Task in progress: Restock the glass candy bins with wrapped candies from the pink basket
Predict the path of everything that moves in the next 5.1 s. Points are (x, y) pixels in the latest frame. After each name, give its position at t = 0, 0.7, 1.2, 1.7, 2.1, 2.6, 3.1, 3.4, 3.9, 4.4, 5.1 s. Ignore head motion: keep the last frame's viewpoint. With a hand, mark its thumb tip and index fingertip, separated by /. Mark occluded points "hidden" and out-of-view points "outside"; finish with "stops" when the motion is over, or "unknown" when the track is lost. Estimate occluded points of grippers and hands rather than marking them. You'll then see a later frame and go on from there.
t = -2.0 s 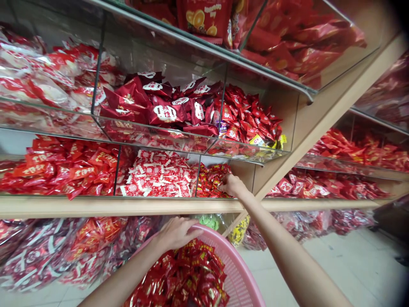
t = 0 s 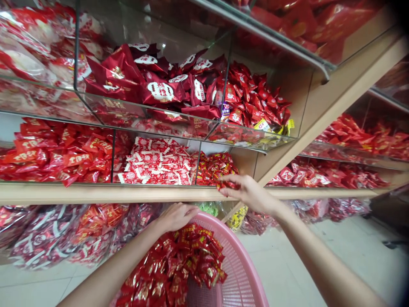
pink plastic basket: (195, 266) (191, 269) (190, 270) (189, 270) (190, 271) (189, 270) (189, 272) (189, 272) (188, 265) (191, 257) (192, 249)
handful of red-and-gold candies: (224, 184) (212, 236) (210, 231) (208, 232) (213, 235) (205, 231) (202, 234) (199, 233) (198, 231) hidden hidden
right hand: (222, 189)/(216, 181) (221, 238)/(213, 237) (216, 230)/(208, 230) (213, 233)/(206, 232) (220, 240)/(213, 238) (214, 236)/(206, 235) (206, 247)/(196, 242) (202, 246)/(192, 244) (197, 240)/(194, 241) (199, 179)/(200, 168) (196, 180)/(196, 169)

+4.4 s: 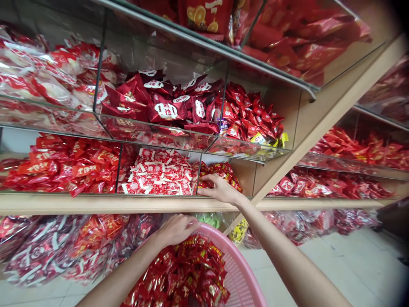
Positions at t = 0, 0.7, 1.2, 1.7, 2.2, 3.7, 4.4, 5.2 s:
pink plastic basket: (193, 272) (194, 263) (194, 263) (194, 263) (194, 263) (192, 258) (193, 259) (193, 270)
handful of red-and-gold candies: hidden hidden hidden hidden (204, 181) (209, 182) (209, 186) (214, 183)
right hand: (201, 189)/(201, 178) (198, 190)/(197, 179) (204, 187)/(200, 180) (199, 183)/(199, 177) (199, 188)/(201, 189) (210, 190)/(204, 180) (205, 196)/(203, 189) (209, 190)/(212, 191)

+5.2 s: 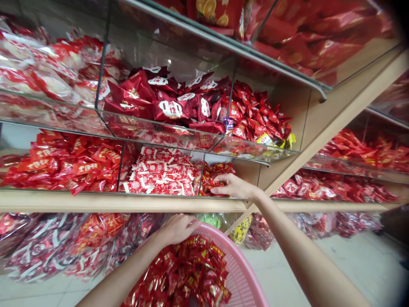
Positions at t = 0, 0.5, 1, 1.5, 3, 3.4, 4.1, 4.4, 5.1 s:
pink plastic basket: (194, 272) (193, 284) (191, 286) (190, 287) (189, 290) (189, 290) (189, 289) (189, 289) (194, 274)
handful of red-and-gold candies: (217, 184) (215, 258) (211, 259) (215, 260) (208, 254) (207, 253) (189, 247) (190, 247) hidden
right hand: (212, 192)/(215, 193) (215, 264)/(212, 256) (212, 269)/(210, 270) (217, 270)/(214, 269) (212, 263)/(205, 244) (209, 261)/(204, 242) (184, 260)/(184, 241) (185, 261)/(188, 247) (221, 172)/(220, 170)

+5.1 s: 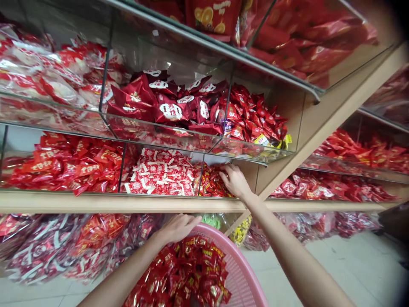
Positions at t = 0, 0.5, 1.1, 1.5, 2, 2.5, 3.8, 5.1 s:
pink plastic basket: (194, 272) (196, 257) (196, 257) (197, 259) (196, 260) (196, 260) (194, 265) (194, 284)
handful of red-and-gold candies: hidden hidden hidden hidden (215, 182) (219, 179) (222, 177) (225, 219)
right hand: (221, 172)/(219, 171) (204, 164)/(207, 169) (207, 169)/(207, 176) (213, 177)/(209, 176) (210, 181)/(207, 176) (215, 181)/(213, 171) (219, 179)/(222, 179) (223, 224)/(222, 224)

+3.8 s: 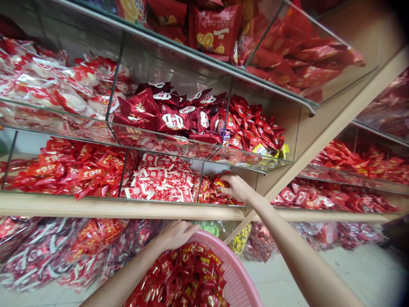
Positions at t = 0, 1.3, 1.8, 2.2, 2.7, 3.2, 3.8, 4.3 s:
pink plastic basket: (192, 275) (191, 295) (188, 303) outside outside outside stops
handful of red-and-gold candies: (222, 184) (224, 228) (220, 265) outside outside outside stops
left hand: (199, 225)/(192, 239) (196, 227)/(190, 239) (195, 232)/(185, 244) (188, 234)/(182, 241) (189, 237)/(183, 241) stops
right hand: (219, 186)/(222, 186) (221, 233)/(221, 232) (216, 269)/(217, 270) outside outside outside outside outside/(205, 305)

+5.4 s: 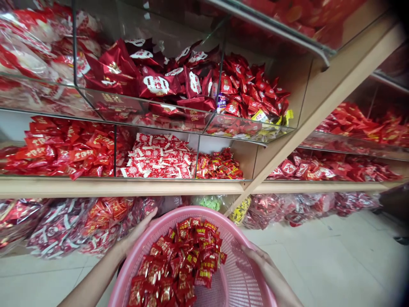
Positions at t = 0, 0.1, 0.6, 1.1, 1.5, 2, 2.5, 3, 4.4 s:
pink plastic basket: (193, 263) (193, 263) (187, 249) (176, 245) (176, 241) (185, 238) (200, 248) (195, 251) (180, 229)
left hand: (158, 213)/(169, 227) (161, 216)/(166, 216) (173, 197)/(177, 215) (178, 199)/(184, 204) (185, 204)/(179, 213) (195, 203)/(185, 213) (210, 213)/(199, 220) (201, 217)/(188, 226) (176, 202)/(164, 212)
right hand: (244, 244)/(235, 241) (244, 244)/(235, 241) (239, 237)/(231, 237) (230, 235)/(222, 237) (229, 229)/(221, 223) (221, 166)/(212, 154) (216, 163)/(213, 157) (217, 163)/(214, 157) (207, 163)/(201, 157)

